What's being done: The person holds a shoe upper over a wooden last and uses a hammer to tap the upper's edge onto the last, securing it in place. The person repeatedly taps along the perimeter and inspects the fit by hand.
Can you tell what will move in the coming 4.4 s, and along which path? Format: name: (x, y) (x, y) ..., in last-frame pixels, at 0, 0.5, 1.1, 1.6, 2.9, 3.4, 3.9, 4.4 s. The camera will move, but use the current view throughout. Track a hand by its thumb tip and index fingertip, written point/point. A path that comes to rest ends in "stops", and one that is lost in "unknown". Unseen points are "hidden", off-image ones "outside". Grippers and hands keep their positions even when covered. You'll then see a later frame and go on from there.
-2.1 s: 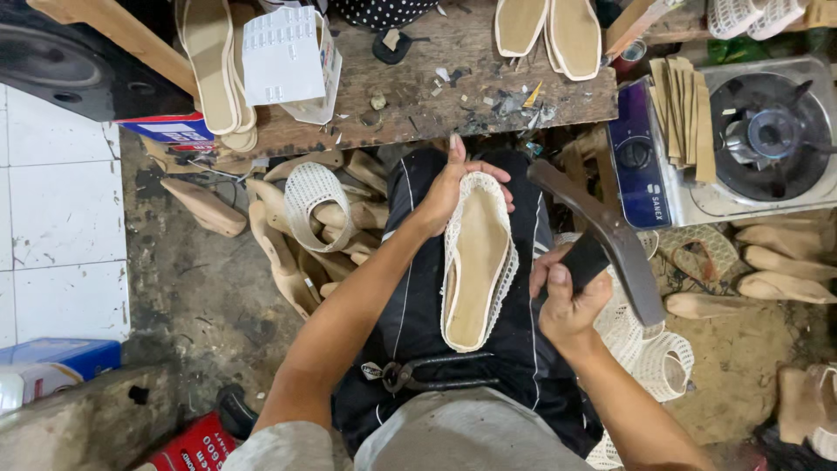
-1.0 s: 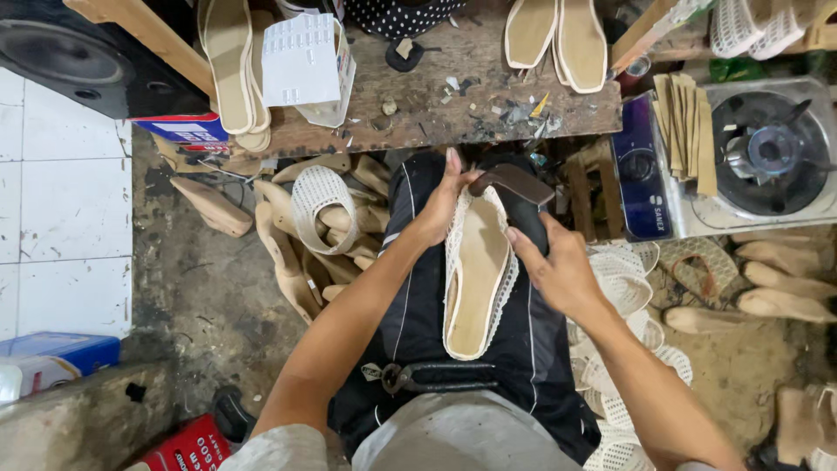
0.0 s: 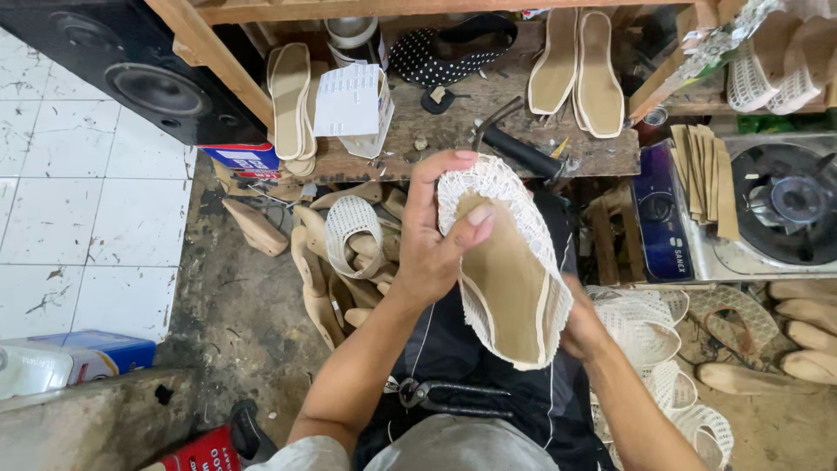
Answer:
white mesh shoe on a wooden last: (507, 262) (554, 253) (530, 251) (514, 272) (505, 246) (506, 266) stops
left hand: (485, 214)/(466, 162) (491, 253)/(516, 220) (510, 294)/(514, 221) (490, 248)/(480, 202) (517, 231)/(527, 169) (523, 230)/(532, 191) (517, 263)/(525, 192) (522, 277)/(523, 196)
right hand: (543, 282)/(520, 278) (558, 340)/(588, 303) (498, 337)/(557, 317) (517, 367)/(524, 364) (513, 214)/(529, 166) (537, 221)/(536, 207) (524, 238)/(528, 206) (529, 240)/(528, 213)

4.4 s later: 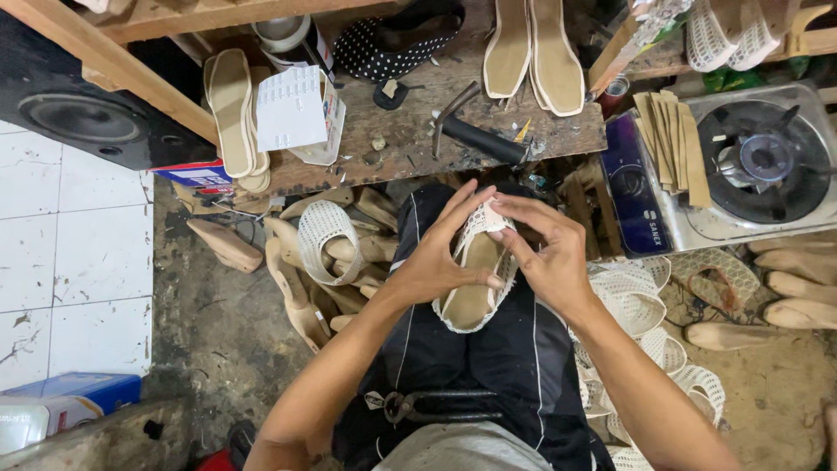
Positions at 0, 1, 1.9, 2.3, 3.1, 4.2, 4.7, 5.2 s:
white mesh shoe on a wooden last: (477, 268) (464, 276) (455, 286) (472, 292) (487, 307) (474, 283) stops
left hand: (498, 271)/(489, 189) (479, 263)/(460, 188) (466, 269)/(454, 217) (481, 299)/(476, 250) (483, 323)/(495, 280) (494, 253)/(491, 215) (486, 255)/(489, 208) (485, 252)/(487, 214)
right hand: (501, 233)/(497, 204) (456, 213)/(467, 219) (455, 223)/(464, 226) (498, 213)/(487, 202) (511, 251)/(489, 252) (493, 226)/(492, 211) (478, 227)/(486, 197) (492, 235)/(495, 208)

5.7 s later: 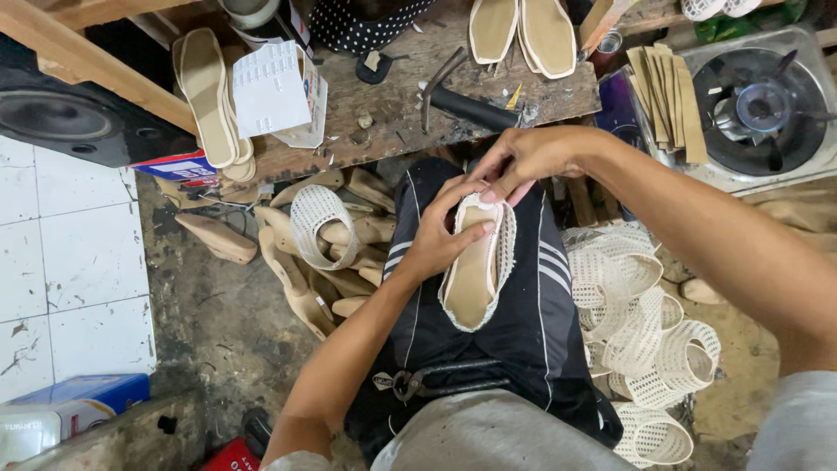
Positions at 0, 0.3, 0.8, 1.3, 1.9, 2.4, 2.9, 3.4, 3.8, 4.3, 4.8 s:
white mesh shoe on a wooden last: (476, 262) (477, 264) (470, 257) (500, 217) (488, 257) (497, 231) (479, 250) (474, 252) (476, 255) stops
hammer with black handle: (463, 107) (463, 107) (463, 107) (463, 107) (463, 107) (463, 107) (457, 104) (569, 165) (537, 225) (572, 243) (452, 86)
left hand: (490, 229)/(487, 188) (492, 235)/(487, 195) (485, 220)/(479, 177) (513, 245)/(485, 167) (503, 289)/(436, 222) (495, 243)/(489, 171) (495, 218)/(487, 158) stops
right hand: (487, 201)/(471, 192) (486, 212)/(473, 201) (473, 202)/(456, 171) (504, 249)/(567, 177) (504, 295)/(566, 249) (534, 225)/(540, 164) (458, 120)/(460, 91) (523, 197)/(556, 154) (525, 230)/(535, 209) (514, 225)/(533, 201) (458, 104)/(469, 77)

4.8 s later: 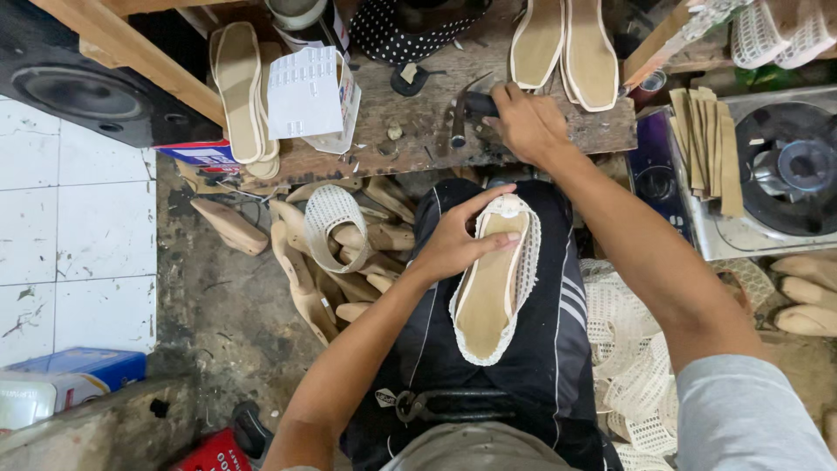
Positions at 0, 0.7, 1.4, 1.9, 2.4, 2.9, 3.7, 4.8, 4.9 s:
white mesh shoe on a wooden last: (494, 280) (502, 272) (488, 244) (496, 223) (496, 217) (498, 218) (497, 223) stops
hammer with black handle: (484, 105) (496, 119) stops
metal lasting pincers: (446, 406) (446, 406) (446, 406) (446, 406) (465, 376) (541, 291) (492, 291) (483, 281) (480, 277)
left hand: (512, 242)/(510, 189) (518, 296)/(463, 210) (415, 220)/(433, 204) (405, 203)/(414, 185) (492, 231)/(506, 188) (493, 235)/(508, 193) (451, 262)/(468, 224) (451, 271)/(467, 225) (457, 267)/(466, 216)
right hand: (488, 123)/(502, 97) (509, 306)/(533, 254) (558, 264)/(549, 214) (525, 264)/(523, 224) (459, 378)/(464, 366) (540, 284)/(522, 269) (483, 307)/(487, 293) (475, 296)/(489, 294) (474, 292)/(489, 291)

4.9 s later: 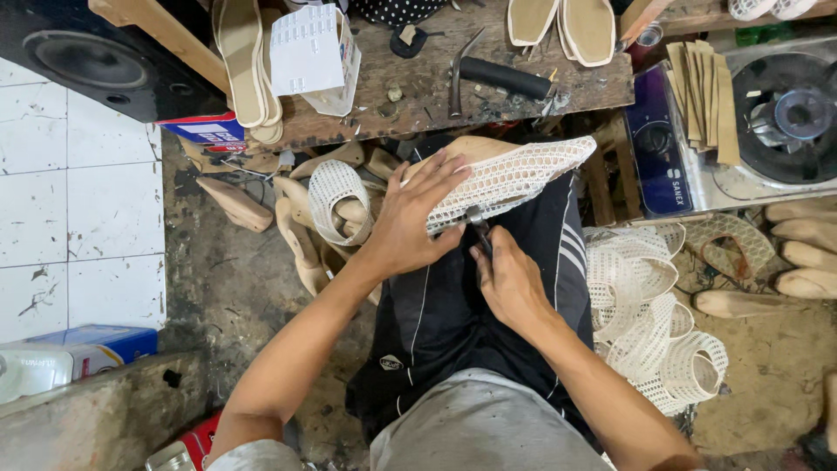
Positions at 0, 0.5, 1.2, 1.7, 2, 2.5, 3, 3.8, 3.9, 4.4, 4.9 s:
metal lasting pincers: (481, 233) (494, 225) (493, 248) (489, 249) (488, 252) (469, 264) (490, 246) (480, 236) (477, 232) (487, 221) (498, 213)
left hand: (458, 222)/(466, 170) (472, 200)/(478, 155) (435, 224)/(452, 180) (438, 224)/(460, 182) (433, 226)/(458, 181) (431, 229)/(458, 183) (454, 223)/(469, 182) (448, 228)/(465, 180) (451, 225)/(463, 173) (465, 199)/(473, 152) (472, 198)/(483, 142)
right hand: (476, 250)/(490, 249) (502, 254)/(508, 240) (479, 266)/(478, 262) (474, 267)/(473, 264) (475, 271)/(477, 264) (457, 264)/(455, 269) (478, 264)/(482, 256) (476, 256)/(490, 253) (474, 252)/(489, 248) (506, 250)/(508, 233) (517, 247)/(517, 227)

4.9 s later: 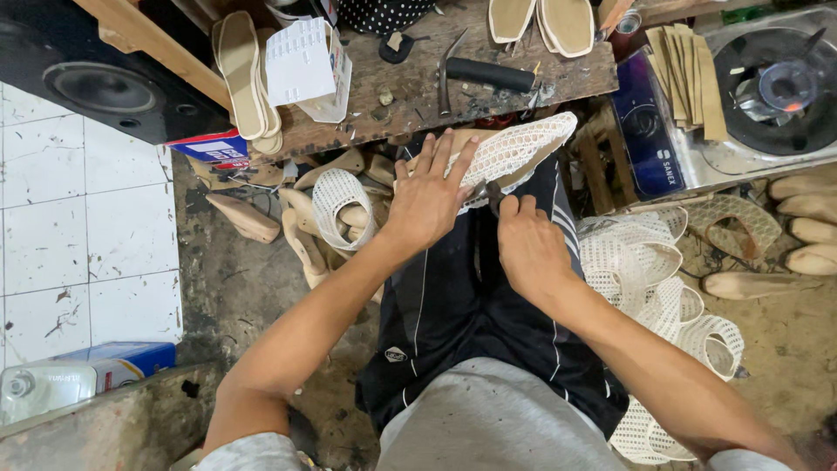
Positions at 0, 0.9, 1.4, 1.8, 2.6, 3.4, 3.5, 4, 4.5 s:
white mesh shoe on a wooden last: (488, 157) (481, 161) (478, 163) (475, 166) (479, 176) (476, 176) (477, 175) (483, 170) (487, 164)
hammer with black handle: (479, 73) (479, 73) (479, 73) (479, 73) (473, 78) (615, 164) (658, 241) (543, 186) (513, 187)
metal lasting pincers: (493, 204) (514, 185) (519, 184) (524, 184) (504, 333) stops
left hand: (467, 192)/(474, 137) (480, 175)/(486, 123) (491, 169)/(491, 121) (500, 159)/(502, 124) (506, 188)/(503, 136) (468, 185)/(489, 156) (471, 185)/(492, 158) (459, 186)/(452, 153) (434, 174)/(435, 145)
right hand: (516, 237)/(514, 218) (534, 213)/(534, 201) (530, 211)/(538, 201) (530, 209)/(542, 198) (493, 95)/(486, 65) (573, 196)/(597, 161) (584, 214)/(603, 194) (519, 207)/(522, 193) (508, 204)/(514, 205)

